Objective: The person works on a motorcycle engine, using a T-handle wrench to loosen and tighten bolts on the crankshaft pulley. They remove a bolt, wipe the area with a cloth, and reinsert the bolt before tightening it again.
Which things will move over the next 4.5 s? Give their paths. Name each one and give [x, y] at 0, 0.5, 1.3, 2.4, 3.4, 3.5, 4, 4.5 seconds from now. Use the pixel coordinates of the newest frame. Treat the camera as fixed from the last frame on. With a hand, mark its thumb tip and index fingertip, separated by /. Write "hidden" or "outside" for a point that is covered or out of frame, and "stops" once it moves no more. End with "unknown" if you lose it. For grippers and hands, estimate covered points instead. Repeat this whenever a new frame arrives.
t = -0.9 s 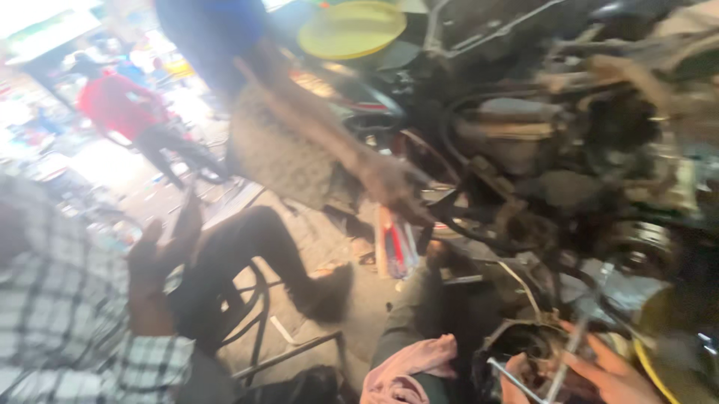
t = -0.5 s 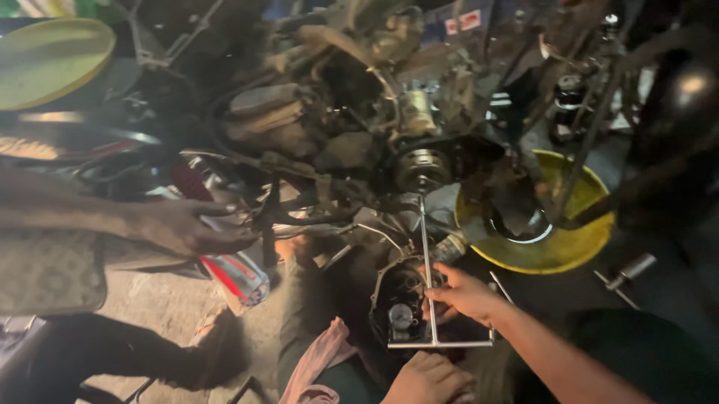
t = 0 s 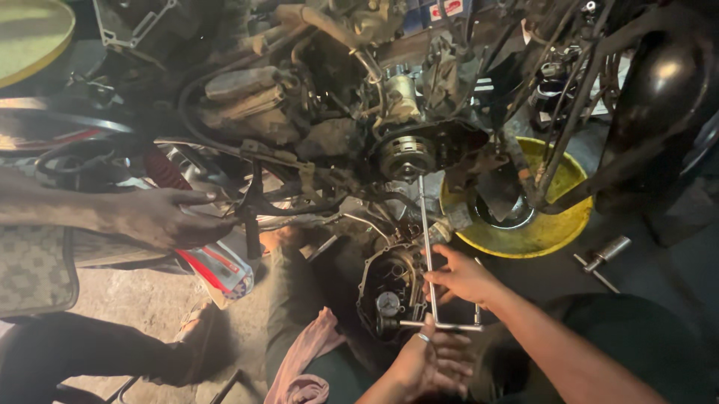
left hand: [433, 319]/[466, 343] [446, 344]/[433, 306] [460, 362]/[454, 351] [471, 370]/[461, 331] [475, 381]/[461, 351] [459, 347]/[432, 315] [454, 349]/[447, 316] [459, 396]/[466, 372]
right hand: [428, 275]/[423, 253] [422, 272]/[413, 250] [423, 270]/[415, 244] [424, 266]/[416, 240] stops

